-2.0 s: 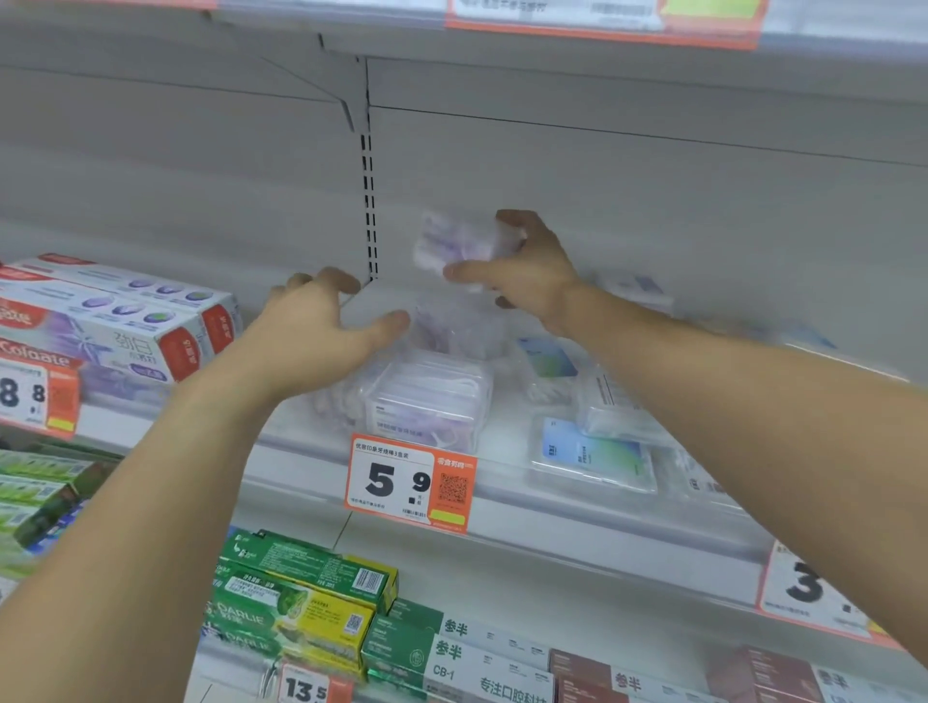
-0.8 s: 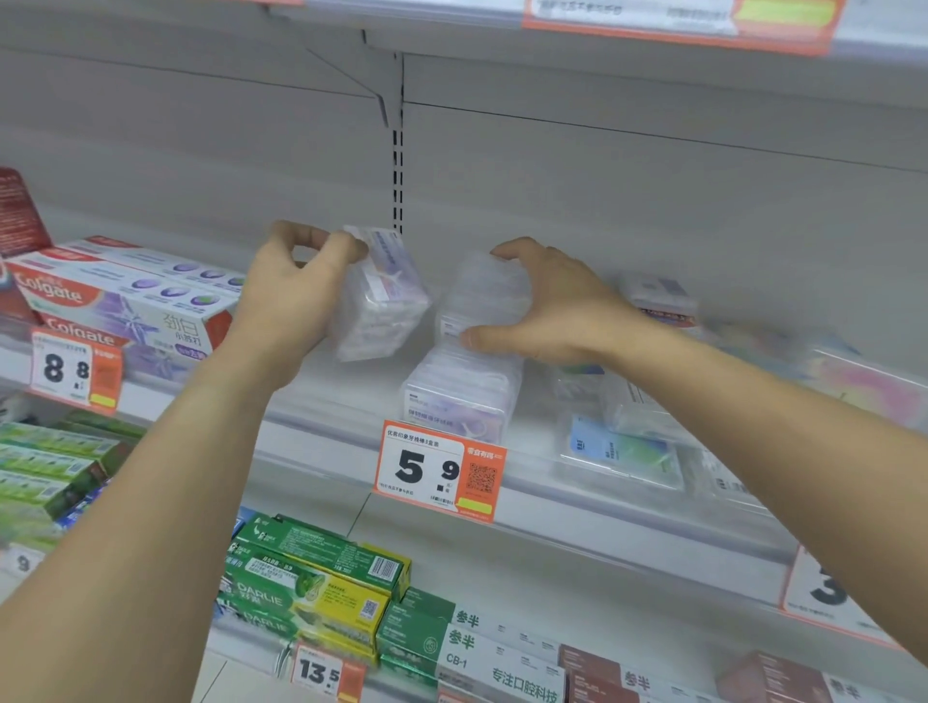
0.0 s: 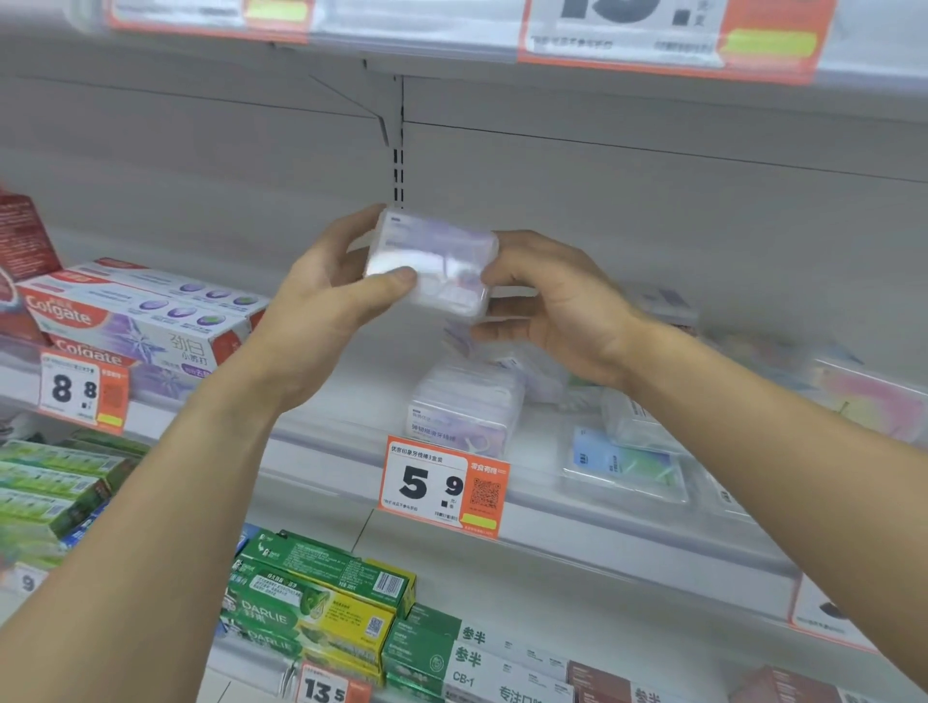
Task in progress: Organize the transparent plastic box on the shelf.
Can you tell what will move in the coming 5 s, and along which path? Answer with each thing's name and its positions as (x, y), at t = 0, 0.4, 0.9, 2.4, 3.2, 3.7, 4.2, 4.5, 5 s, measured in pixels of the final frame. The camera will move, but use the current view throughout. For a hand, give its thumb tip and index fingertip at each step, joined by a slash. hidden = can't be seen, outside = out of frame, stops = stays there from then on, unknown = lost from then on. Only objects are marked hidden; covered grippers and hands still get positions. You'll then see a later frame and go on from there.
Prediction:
bunch of clear boxes with purple labels: (431, 264) (373, 345) (373, 396) stops
small clear box with purple label: hidden hidden (460, 331) hidden (394, 295) (420, 248) (420, 328) (427, 332) (427, 332)
left hand: (415, 277)/(398, 223) (378, 350)/(399, 288) (381, 433)/(387, 359) (461, 343)/(462, 329) (401, 328)/(389, 324) (393, 315)/(373, 317) (406, 333)/(375, 318) (406, 323)/(381, 310) (406, 329)/(385, 315)
right hand: (486, 277)/(464, 257) (412, 382)/(410, 317) (470, 450)/(465, 398) (477, 283)/(489, 266) (398, 290)/(418, 242) (394, 222)/(422, 228) (379, 308)/(391, 316) (449, 346)/(467, 308) (446, 381)/(477, 336)

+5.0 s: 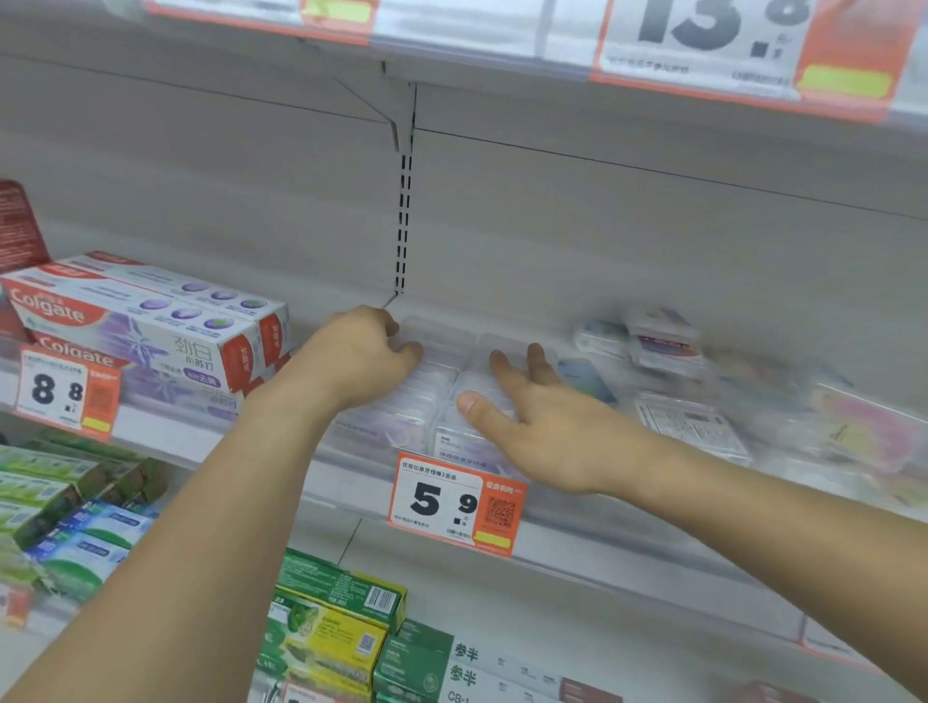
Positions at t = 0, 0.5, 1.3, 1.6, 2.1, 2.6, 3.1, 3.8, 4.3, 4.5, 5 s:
clear box with blue-green label: (641, 484) (641, 484) (641, 484) (677, 498) (699, 480) (742, 479) (765, 496) (738, 476) stops
clear box with white barcode label: (692, 428) (692, 428) (679, 436) (747, 459) (845, 468) (871, 462) stops
clear box with blue barcode label: (660, 322) (660, 322) (660, 322) (660, 322) (660, 322) (660, 322) (660, 322) (673, 338) (838, 338) (914, 421) outside
clear box with red and blue label: (666, 352) (666, 352) (666, 352) (666, 352) (666, 352) (666, 352) (666, 352) (725, 307) outside outside outside
left hand: (418, 339)/(394, 323) (424, 328)/(404, 311) (572, 396)/(540, 351) (709, 457)/(667, 396) (728, 501)/(681, 439) (767, 503)/(734, 435) (856, 477)/(746, 426) (772, 380)/(714, 362) outside outside outside
right hand: (464, 395)/(490, 348) (484, 372)/(503, 343) (652, 469)/(643, 403) (723, 488)/(711, 415) (827, 500)/(811, 430) (881, 555)/(907, 436) (855, 399)/(843, 351) (727, 331)/(717, 285) outside outside outside

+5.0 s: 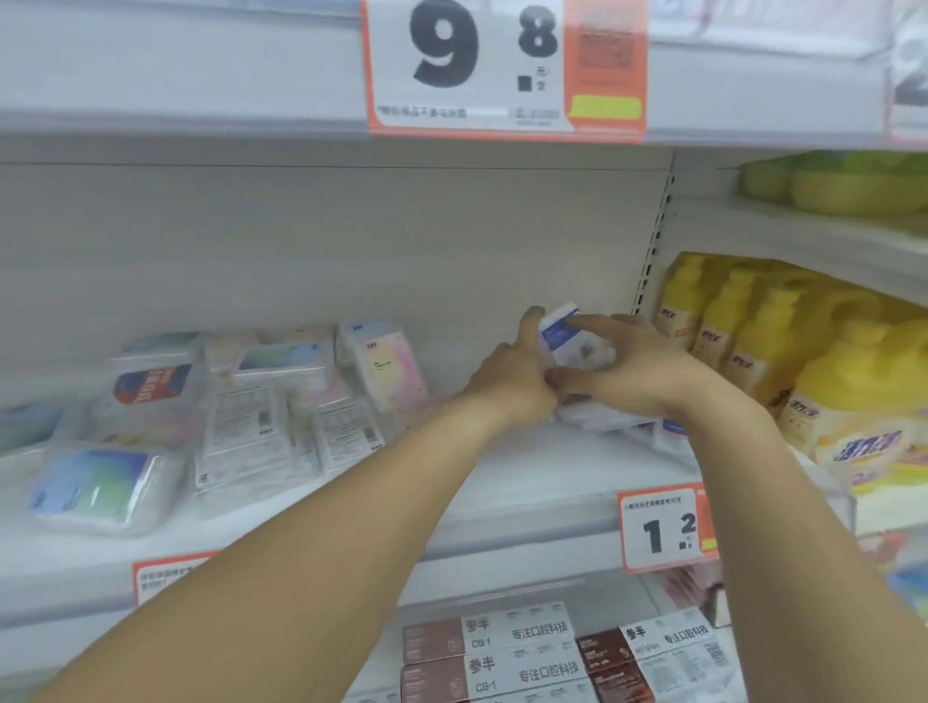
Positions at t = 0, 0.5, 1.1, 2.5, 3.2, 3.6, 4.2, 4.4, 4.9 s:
clear box with blue-green label: (99, 487) (99, 487) (99, 487) (99, 487) (99, 487) (99, 487) (99, 487) (72, 485) outside
clear box with blue-green label: (348, 433) (348, 433) (348, 433) (348, 433) (348, 433) (348, 433) (324, 473) (324, 467) (278, 455)
clear box with blue barcode label: (574, 341) (642, 380) (642, 380) (642, 380) hidden hidden hidden hidden hidden
clear box with red and blue label: (591, 340) (611, 348) (611, 348) hidden hidden hidden hidden hidden hidden
clear box with red and blue label: (152, 386) (152, 386) (152, 386) (141, 305) (478, 323) (609, 353) stops
clear box with pink-yellow label: (386, 367) (386, 367) (386, 367) (318, 352) (353, 380) stops
left hand: (561, 387)/(543, 309) (583, 428)/(554, 423) (301, 472)/(284, 383) (91, 261)/(130, 296) (327, 433)/(292, 396) (298, 415)/(304, 397) (306, 394)/(310, 375) (179, 503)/(166, 431) outside/(9, 436)
right hand: (542, 376)/(556, 319) (627, 441)/(648, 349) (363, 392)/(373, 384) (292, 384)/(298, 326) (453, 343)/(451, 328) (598, 343)/(604, 325) (277, 463)/(307, 391) (303, 489)/(301, 424) (252, 430)/(243, 382)

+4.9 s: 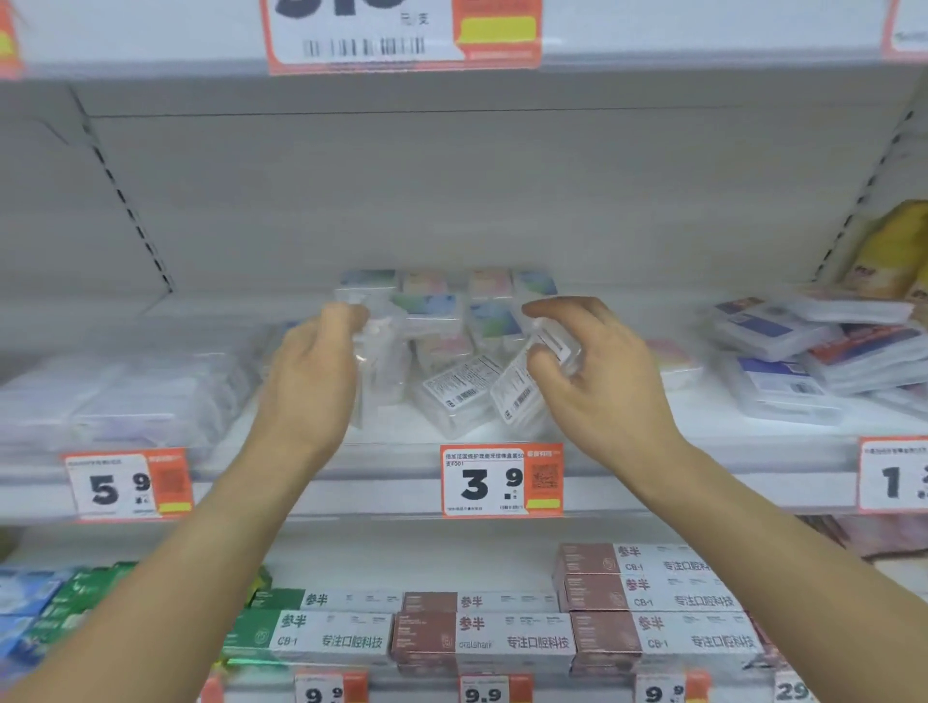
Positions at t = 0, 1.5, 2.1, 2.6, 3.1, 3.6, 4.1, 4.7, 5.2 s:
clear box with blue-green label: (377, 362) (521, 394) (554, 357) (589, 400) stops
clear box with blue-green label: (532, 374) (603, 384) (621, 388) (673, 402) (670, 373) (660, 392) (663, 396) stops
clear box with pink-yellow label: (671, 361) hidden hidden hidden hidden hidden hidden hidden (641, 352)
clear box with blue-green label: (428, 310) (428, 310) (428, 310) (428, 310) (432, 307) (436, 304) (462, 260) (542, 310) (501, 376)
left hand: (362, 299)/(384, 333) (538, 392)/(516, 348) (561, 385)/(513, 338) (601, 433)/(591, 377) (478, 327)/(472, 309) (435, 334)/(429, 283) (498, 289)/(437, 249) (582, 295)/(540, 280) (528, 329)/(488, 318)
right hand: (535, 348)/(522, 307) (599, 341)/(607, 319) (619, 378)/(633, 343) (626, 402)/(627, 376) (603, 274)/(609, 262) (638, 383)/(619, 334) (661, 413)/(644, 365) (660, 299)/(647, 297) (657, 367)/(656, 341)

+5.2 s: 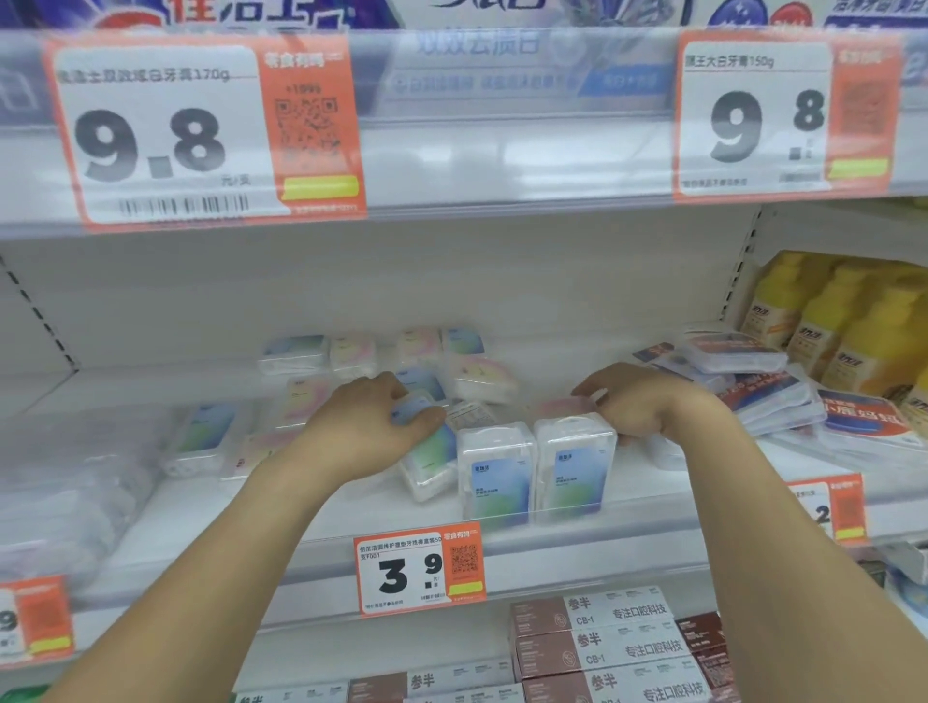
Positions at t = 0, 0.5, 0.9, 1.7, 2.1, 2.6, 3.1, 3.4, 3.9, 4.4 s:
clear box with pink-yellow label: (480, 380) (480, 380) (489, 377) (322, 391) (310, 468) (332, 501) (326, 505) (324, 504) (325, 504) (325, 496)
clear box with pink-yellow label: (563, 409) (534, 319) (573, 340) (438, 344) (390, 439) (419, 480) (414, 482) stops
clear box with blue-green label: (425, 446) (405, 428) (397, 414) stops
left hand: (443, 403)/(408, 389) (396, 387)/(353, 391) (491, 393)/(464, 341) (315, 379)/(332, 318) (310, 465)/(338, 405) (402, 483)/(403, 449) (391, 494)/(390, 459) (393, 486)/(394, 462) (383, 499)/(383, 466) (344, 374)/(338, 374)
right hand: (575, 426)/(576, 396) (542, 295)/(562, 267) (576, 327)/(594, 311) (448, 361)/(430, 294) (394, 450)/(398, 404) (421, 493)/(432, 446) (512, 506)/(508, 464) (509, 505)/(505, 463) (541, 500)/(512, 453) (428, 338)/(428, 343)

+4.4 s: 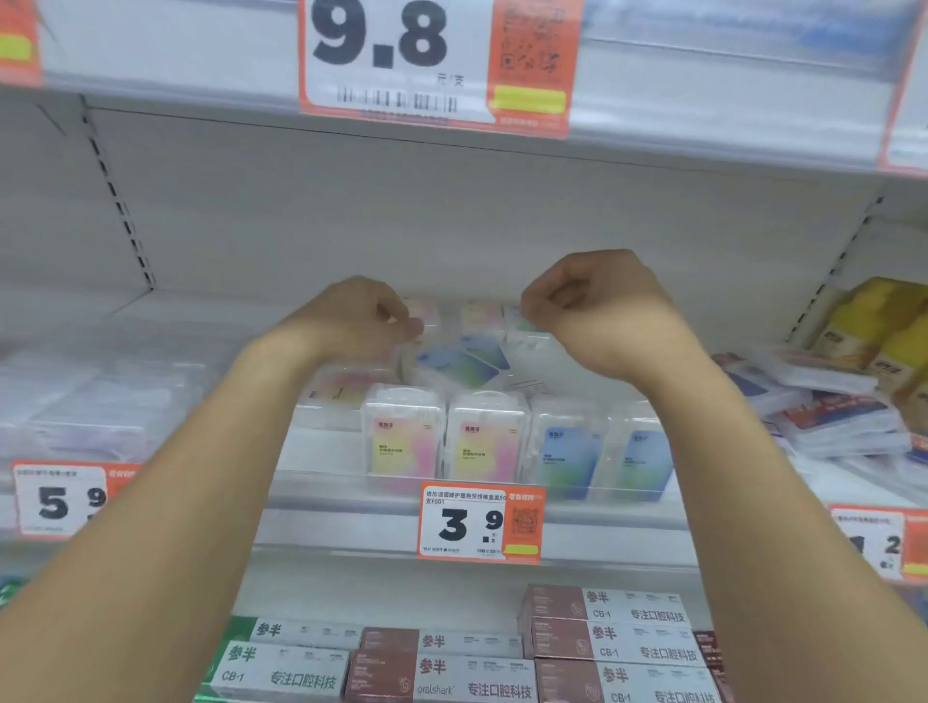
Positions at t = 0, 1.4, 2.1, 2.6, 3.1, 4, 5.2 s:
clear box with blue-green label: (455, 364) (566, 373) (526, 284) (491, 296) (585, 289) (638, 393) (638, 390)
clear box with blue-green label: hidden (523, 390) (499, 319) (416, 308) (479, 279) (564, 387) (567, 382)
left hand: (426, 325)/(415, 326) (443, 391)/(446, 358) (450, 279)/(448, 284) (437, 256)/(424, 268) (512, 224)/(480, 222) (613, 378)/(575, 391) (607, 352)/(573, 375)
right hand: (525, 300)/(525, 304) (525, 397)/(539, 380) (488, 299)/(507, 295) (455, 293)/(474, 255) (615, 244)/(616, 248) (634, 378)/(622, 383) (626, 351)/(623, 358)

